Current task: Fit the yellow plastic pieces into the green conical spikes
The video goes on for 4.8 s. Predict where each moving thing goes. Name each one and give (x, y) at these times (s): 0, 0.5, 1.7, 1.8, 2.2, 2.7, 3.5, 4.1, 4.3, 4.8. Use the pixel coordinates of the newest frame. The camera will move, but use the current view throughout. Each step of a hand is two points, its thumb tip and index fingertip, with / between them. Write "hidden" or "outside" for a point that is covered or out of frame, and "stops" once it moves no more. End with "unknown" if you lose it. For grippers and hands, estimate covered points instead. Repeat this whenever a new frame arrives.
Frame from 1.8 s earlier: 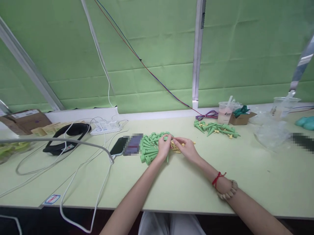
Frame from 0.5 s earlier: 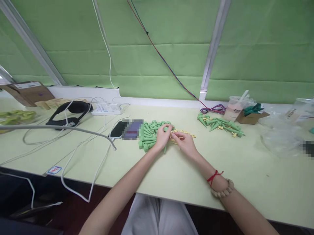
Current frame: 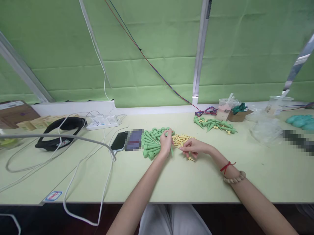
yellow plastic piece: (181, 148) (176, 138) (176, 142) (176, 142) (177, 141) (175, 140) (178, 142) (178, 140) (177, 140) (176, 143)
left hand: (171, 128)/(173, 133) (174, 129)/(173, 135) (174, 131)/(179, 135) (175, 131)/(181, 135) (178, 136)/(185, 137) (174, 131)/(179, 132) (179, 136)/(184, 139) (177, 130)/(183, 135) (177, 130)/(183, 135) (179, 135)/(182, 140)
right hand: (179, 149)/(185, 156) (175, 140)/(174, 137) (176, 139)/(175, 143) (176, 139)/(175, 148) (175, 143)/(175, 146) (176, 141)/(174, 145) (173, 147)/(174, 150) (175, 140)/(176, 146) (176, 139)/(175, 147) (174, 147)/(175, 149)

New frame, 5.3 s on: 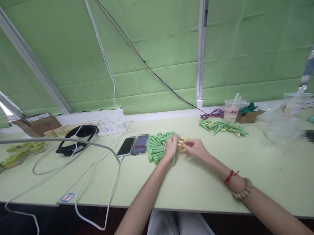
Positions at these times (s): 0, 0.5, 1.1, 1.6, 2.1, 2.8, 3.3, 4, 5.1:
green conical spike: (175, 153) (174, 150) (175, 152) (176, 147) (177, 150) (175, 145) (173, 145) (173, 145) (177, 144)
right hand: (180, 144)/(182, 150) (179, 145)/(178, 150) (179, 142)/(179, 149) (179, 150)/(181, 149) (178, 143)/(180, 142) (178, 146)/(180, 142) (176, 144)/(182, 147) (179, 141)/(179, 148) (182, 149)/(183, 150)

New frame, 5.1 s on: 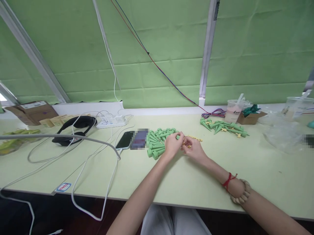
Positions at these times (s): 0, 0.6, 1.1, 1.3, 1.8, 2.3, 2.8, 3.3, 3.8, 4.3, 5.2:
green conical spike: (177, 140) (175, 142) (174, 148) (174, 147) (174, 144) (175, 144) (177, 149) (175, 143) (174, 148) (174, 146) (172, 144)
yellow plastic piece: (184, 145) (182, 141) (179, 141) (180, 142) (181, 142) (180, 143) (182, 142) (181, 141) (181, 139) (178, 140) (178, 139)
left hand: (182, 133)/(185, 138) (179, 130)/(184, 137) (176, 127)/(183, 135) (179, 128)/(185, 136) (181, 129)/(185, 138) (180, 128)/(185, 136) (179, 127)/(186, 137) (183, 130)/(187, 137) (181, 127)/(184, 136) (176, 126)/(181, 133) (176, 130)/(182, 133)
right hand: (182, 146)/(183, 146) (178, 144)/(183, 145) (179, 140)/(181, 145) (180, 140)/(180, 144) (180, 143)/(184, 145) (178, 141)/(179, 146) (181, 144)/(184, 144) (179, 143)/(181, 148) (178, 140)/(181, 138) (178, 139)/(178, 137) (180, 137)/(180, 142)

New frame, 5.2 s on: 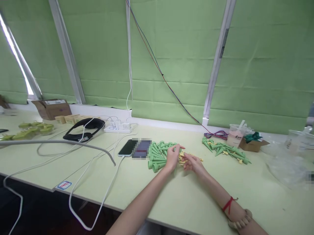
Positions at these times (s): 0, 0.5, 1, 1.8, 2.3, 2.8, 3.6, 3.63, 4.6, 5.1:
green conical spike: (175, 159) (177, 166) (177, 163) (176, 159) (177, 159) (183, 156) (177, 158) (177, 158) (177, 160) (177, 162)
right hand: (183, 152)/(183, 158) (181, 157)/(184, 160) (181, 155)/(183, 160) (181, 157)/(186, 161) (183, 153)/(183, 158) (183, 162)/(185, 161) (181, 154)/(181, 159) (181, 155)/(182, 159) (183, 153)/(185, 158) (184, 152)/(185, 152)

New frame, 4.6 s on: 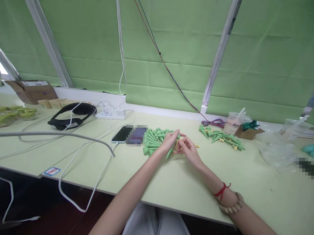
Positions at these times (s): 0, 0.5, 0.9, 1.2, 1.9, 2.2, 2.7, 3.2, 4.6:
left hand: (180, 130)/(185, 138) (179, 129)/(184, 137) (181, 131)/(184, 136) (182, 132)/(185, 137) (180, 130)/(185, 136) (178, 129)/(184, 136) (181, 130)/(185, 137) (172, 126)/(176, 131) (181, 140)/(185, 139)
right hand: (179, 140)/(181, 145) (180, 139)/(181, 140) (178, 142)/(181, 144) (179, 140)/(182, 145) (178, 142)/(181, 144) (178, 142)/(181, 144) (180, 138)/(179, 144) (185, 141)/(188, 138) (205, 141)/(208, 139)

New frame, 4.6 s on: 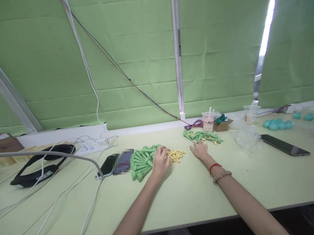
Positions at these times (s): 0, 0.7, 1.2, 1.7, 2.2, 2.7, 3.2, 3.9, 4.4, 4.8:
green conical spike: hidden (184, 138) (173, 155) (172, 166) (171, 167) (170, 168) (170, 166) stops
left hand: (166, 154)/(170, 151) (169, 153)/(170, 148) (163, 148)/(167, 152) (171, 154)/(173, 168) (168, 149)/(169, 161) (166, 150)/(167, 156) (169, 150)/(170, 150) (173, 151)/(173, 150) (171, 148)/(175, 153) (172, 148)/(177, 156)
right hand: (191, 146)/(194, 143) (190, 136)/(188, 140) (172, 148)/(172, 155) (171, 152)/(175, 165) (170, 154)/(178, 165) (171, 154)/(179, 163) (174, 152)/(180, 161) (174, 151)/(177, 162) (174, 151)/(177, 165) (175, 152)/(179, 165)

